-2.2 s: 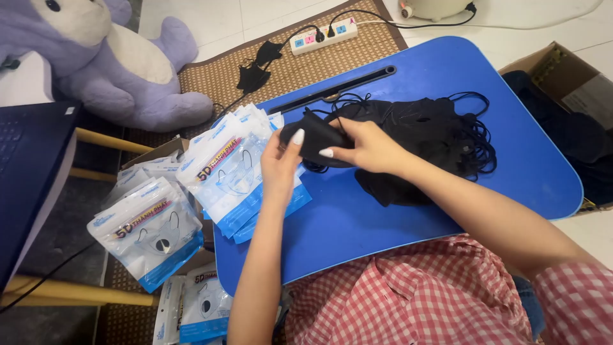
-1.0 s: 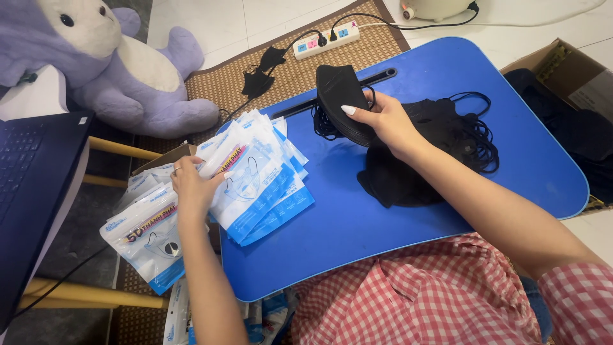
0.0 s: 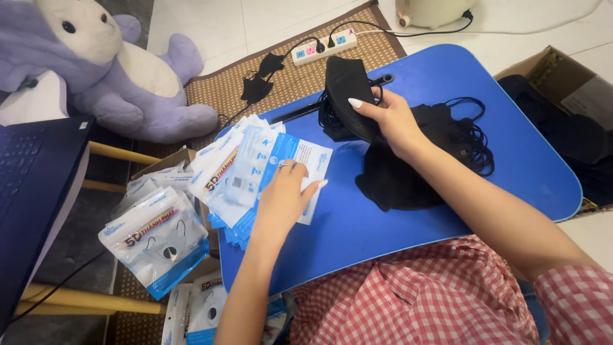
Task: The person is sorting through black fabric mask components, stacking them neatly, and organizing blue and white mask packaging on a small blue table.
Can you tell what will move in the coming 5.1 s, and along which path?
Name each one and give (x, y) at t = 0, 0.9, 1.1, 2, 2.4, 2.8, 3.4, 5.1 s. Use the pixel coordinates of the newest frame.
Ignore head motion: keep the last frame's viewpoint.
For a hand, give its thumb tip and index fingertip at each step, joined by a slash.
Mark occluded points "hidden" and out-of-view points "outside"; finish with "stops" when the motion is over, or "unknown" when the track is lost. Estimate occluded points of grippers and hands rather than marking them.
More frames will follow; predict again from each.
stack of black masks: (351, 99) (327, 126) (318, 147) (329, 153) (337, 152) hidden hidden hidden
blue and white mask pouch: (278, 172) (278, 164) (275, 164) (273, 150) (290, 134) (317, 109) (306, 119) (165, 210)
left hand: (318, 184)/(305, 179) (317, 165)/(316, 167) (316, 162)/(316, 161) (301, 149)/(305, 143) (320, 152)/(324, 146) (332, 158)/(315, 133) (304, 135)/(302, 127) (177, 223)/(153, 218)
right hand: (349, 103)/(353, 97) (337, 129)/(336, 126) (331, 151)/(324, 136) (341, 154)/(318, 129) (330, 158)/(312, 134) (326, 142)/(316, 125) (326, 140)/(324, 132) (386, 68)/(376, 63)

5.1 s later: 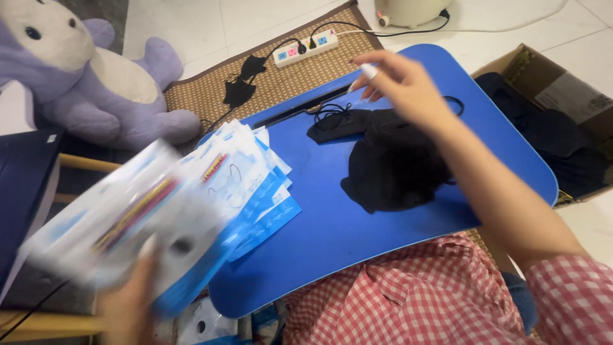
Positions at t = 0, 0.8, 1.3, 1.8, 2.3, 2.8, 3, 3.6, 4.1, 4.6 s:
large bundle of black masks: hidden hidden (546, 166) (557, 158) (564, 148) (554, 134) (592, 112) (447, 91) (415, 147) (405, 160)
right hand: (364, 70)/(354, 65) (513, 154)/(541, 111) (511, 168)/(543, 121) (525, 169)/(544, 118) (573, 118)/(592, 123) (545, 129)/(575, 106) (604, 95)/outside (438, 52)/(450, 57) (378, 147)/(394, 135) (432, 24)/(433, 36)

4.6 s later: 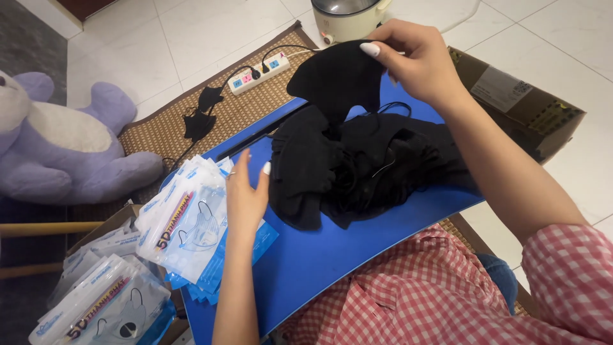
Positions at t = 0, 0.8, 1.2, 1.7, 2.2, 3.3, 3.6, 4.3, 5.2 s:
black fabric mask: (340, 79) (285, 124) (296, 121) stops
black fabric mask: hidden hidden (229, 164) (209, 173) (211, 173) (222, 172) (229, 172) (237, 166) (252, 174)
black fabric mask: hidden hidden hidden (286, 172) (287, 172) (287, 108) (276, 123) (275, 157) (276, 180)
left hand: (265, 168)/(247, 150) (225, 176)/(218, 169) (226, 177)/(234, 163) (203, 182)/(204, 173) (205, 182)/(206, 171) (217, 179)/(222, 169) (222, 179)/(229, 168) (236, 180)/(250, 175) (255, 186)/(267, 178)
right hand: (366, 44)/(370, 54) (285, 130)/(271, 129) (273, 176)/(265, 172) (302, 198)/(279, 149) (303, 179)/(282, 165) (294, 104)/(309, 115) (302, 122)/(281, 110) (282, 145)/(280, 148) (280, 165)/(283, 168)

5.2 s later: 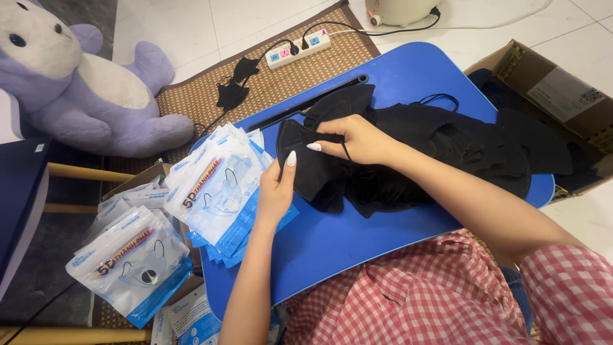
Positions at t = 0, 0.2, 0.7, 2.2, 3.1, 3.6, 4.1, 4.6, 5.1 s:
black fabric mask: (285, 149) (279, 146) (256, 150) (249, 152) (285, 159) (269, 152) (267, 146) (270, 141) (278, 149)
black fabric mask: hidden hidden hidden (319, 153) (324, 142) (304, 154) (307, 149) (305, 152) (307, 161)
left hand: (286, 161)/(298, 155) (280, 159)/(292, 154) (245, 144)/(250, 150) (237, 150)/(241, 154) (281, 145)/(283, 150) (285, 151)/(284, 144) (283, 149)/(283, 143) (268, 148)/(285, 149) (279, 145)/(298, 148)
right hand: (316, 143)/(318, 146) (313, 147)/(309, 119) (342, 110)/(330, 77) (332, 167)/(320, 160) (320, 130)/(310, 128) (313, 157)/(295, 139) (322, 127)/(321, 123) (322, 127)/(318, 124) (322, 134)/(317, 132)

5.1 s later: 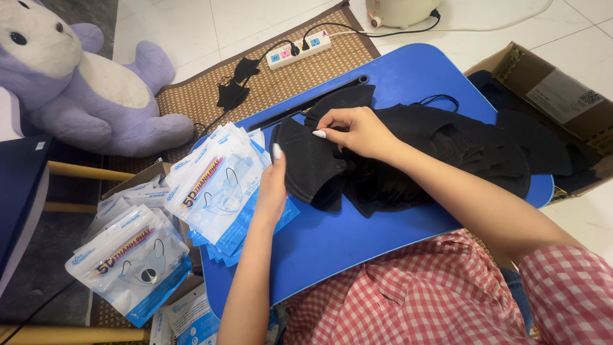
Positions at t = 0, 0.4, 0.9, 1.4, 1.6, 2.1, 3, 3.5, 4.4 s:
black fabric mask: (280, 149) (288, 157) (250, 148) (252, 148) (253, 149) (255, 149) (257, 150) (281, 155) (285, 157)
black fabric mask: (308, 160) (293, 157) hidden hidden hidden hidden hidden hidden hidden
black fabric mask: hidden hidden (321, 153) (322, 154) (322, 154) (322, 154) (327, 103) (329, 107) (299, 115)
left hand: (281, 144)/(299, 147) (294, 140)/(287, 149) (240, 148)/(238, 148) (242, 147)/(241, 147) (244, 147)/(243, 146) (246, 144)/(244, 147) (249, 142)/(245, 147) (279, 145)/(272, 145) (278, 141)/(274, 148)
right hand: (323, 134)/(318, 132) (324, 119)/(317, 113) (317, 166)/(311, 132) (331, 172)/(319, 143) (333, 172)/(318, 144) (333, 167)/(318, 146) (340, 100)/(328, 92) (344, 85)/(331, 95) (325, 123)/(311, 111)

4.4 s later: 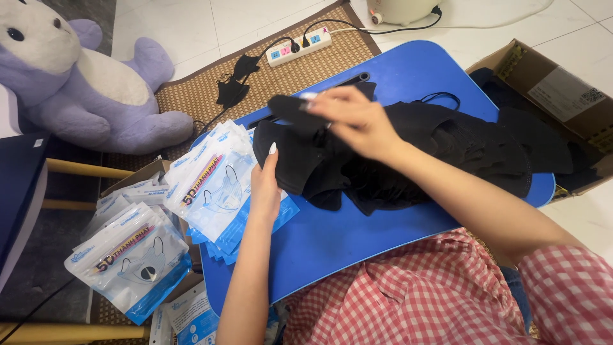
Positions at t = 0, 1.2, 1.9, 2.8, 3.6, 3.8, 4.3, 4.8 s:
black fabric mask: (284, 155) (253, 146) (255, 146) (253, 146) (272, 150) (285, 162) (290, 159) (296, 152)
black fabric mask: hidden (318, 165) (317, 162) (325, 105) (310, 121) (300, 155) stops
left hand: (278, 139)/(274, 146) (243, 142)/(240, 146) (247, 140)/(242, 146) (246, 139)/(241, 146) (270, 137)/(271, 142) (279, 141)/(289, 144) (294, 147)/(298, 141) (305, 155)/(298, 154)
right hand: (325, 121)/(311, 108) (323, 198)/(301, 144) (326, 178)/(307, 163) (341, 88)/(324, 96) (332, 115)/(314, 114) (331, 146)/(311, 154) (331, 142)/(298, 150) (313, 158)/(294, 126)

